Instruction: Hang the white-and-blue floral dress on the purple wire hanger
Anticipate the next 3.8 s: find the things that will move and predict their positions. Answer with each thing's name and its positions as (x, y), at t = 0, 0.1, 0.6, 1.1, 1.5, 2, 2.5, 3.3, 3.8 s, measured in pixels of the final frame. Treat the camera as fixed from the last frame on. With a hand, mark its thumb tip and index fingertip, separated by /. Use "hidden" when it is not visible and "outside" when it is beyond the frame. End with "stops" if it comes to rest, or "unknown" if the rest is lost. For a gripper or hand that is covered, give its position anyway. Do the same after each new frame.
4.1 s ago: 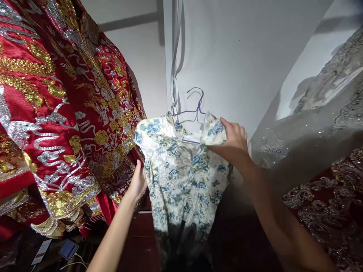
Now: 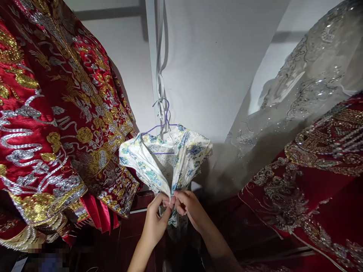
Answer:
white-and-blue floral dress: (167, 174) (167, 174) (165, 173) (166, 172) (168, 173) (164, 174) (162, 171) (173, 162) (165, 165)
left hand: (172, 204)/(173, 207) (171, 204)/(171, 208) (171, 203)/(171, 205) (175, 203)/(174, 205) (177, 204)/(176, 207) (175, 207)/(173, 213) (172, 210)/(172, 214) (169, 137)/(170, 139) (137, 126)/(139, 128)
right hand: (174, 191)/(174, 204) (177, 187)/(176, 198) (171, 200)/(174, 201) (175, 199)/(176, 201) (181, 188)/(180, 191) (181, 155)/(180, 156) (183, 133)/(182, 135) (174, 143)/(172, 144) (171, 166)/(169, 166)

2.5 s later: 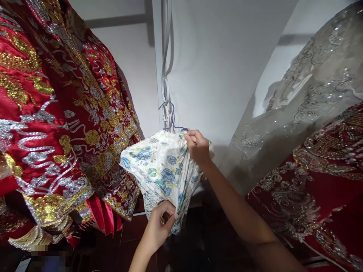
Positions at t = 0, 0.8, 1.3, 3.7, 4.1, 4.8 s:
white-and-blue floral dress: (167, 174) (179, 165) (170, 168) (167, 205) (162, 196) (172, 181)
left hand: (178, 214)/(177, 218) (174, 140)/(175, 142) (144, 129)/(145, 131) (148, 204)/(146, 210) (149, 199)/(144, 205) (134, 150)/(137, 148)
right hand: (188, 136)/(187, 138) (180, 146)/(177, 147) (175, 169)/(173, 169) (183, 176)/(180, 171) unknown

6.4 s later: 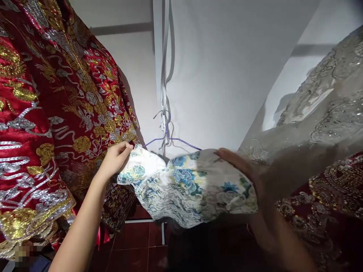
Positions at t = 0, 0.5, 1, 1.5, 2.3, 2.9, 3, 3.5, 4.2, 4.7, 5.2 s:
white-and-blue floral dress: (184, 190) (174, 194) (187, 203) (148, 271) (162, 196) (168, 187) (170, 187) (164, 185) (151, 188) (166, 184) (170, 185)
purple wire hanger: (170, 141) (170, 141) (186, 135) (149, 189) (148, 128) (158, 146) (159, 148) (153, 147) stops
left hand: (133, 147)/(131, 155) (132, 162)/(136, 161) (134, 152)/(132, 147) (149, 196)/(148, 192) (126, 181)/(127, 172) (166, 192)/(168, 185) (166, 197)/(167, 197) (165, 209)/(169, 196) (159, 209)/(166, 191) (160, 205)/(161, 207) (152, 153)/(153, 151)

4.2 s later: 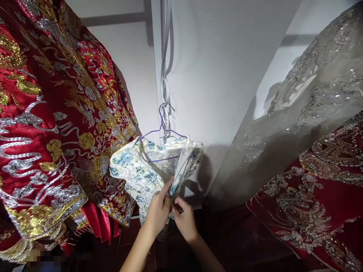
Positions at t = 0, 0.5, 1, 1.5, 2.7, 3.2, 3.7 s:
white-and-blue floral dress: (158, 180) (172, 175) (177, 174) (171, 184) (175, 177) (147, 181) (155, 207)
left hand: (169, 197)/(173, 181) (169, 194)/(170, 196) (158, 145)/(158, 143) (166, 146)/(167, 146) (145, 146)/(140, 142) (126, 157)/(123, 157) (128, 165)/(127, 161)
right hand: (173, 207)/(175, 211) (174, 203)/(178, 211) (174, 203)/(179, 212) (178, 154)/(175, 143) (204, 158)/(207, 157) unknown

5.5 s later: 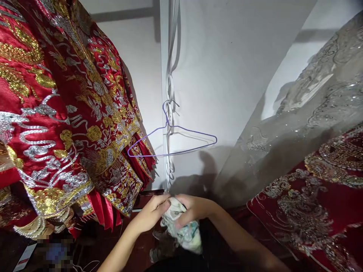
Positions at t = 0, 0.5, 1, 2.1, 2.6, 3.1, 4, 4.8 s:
white-and-blue floral dress: (181, 225) (167, 196) (164, 182) (189, 180) (177, 182) (172, 194) (175, 178) (159, 175)
purple wire hanger: (170, 138) (170, 138) (170, 138) (170, 138) (170, 138) (138, 151) (192, 118) (175, 135)
left hand: (170, 202)/(174, 208) (139, 188)/(137, 186) (135, 164)/(136, 160) (144, 142)/(142, 142) (143, 142)/(143, 143) (147, 147)/(147, 146) (140, 163)/(146, 161) (149, 190)/(153, 185)

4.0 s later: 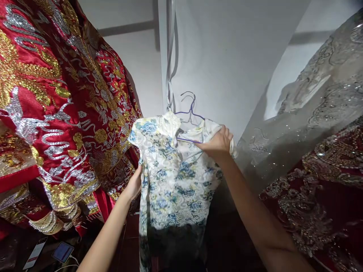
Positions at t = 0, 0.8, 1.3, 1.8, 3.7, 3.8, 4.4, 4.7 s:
white-and-blue floral dress: (176, 178) (160, 176) (171, 175) (172, 173) (188, 204) (194, 206) (222, 204) (217, 195)
purple wire hanger: (190, 121) (173, 136) stops
left hand: (142, 163)/(148, 162) (151, 189)/(155, 185) (170, 197)/(170, 197) (174, 191)/(174, 192) (175, 176)/(178, 180) (190, 180)/(192, 186) (204, 214)/(201, 220) (194, 199)/(189, 206)
right hand: (193, 139)/(209, 127) (166, 185)/(167, 194) (169, 194)/(166, 203) (178, 139)/(173, 144) (191, 182)/(185, 190) (197, 179)/(184, 186) (243, 167)/(239, 159) (209, 139)/(206, 137)

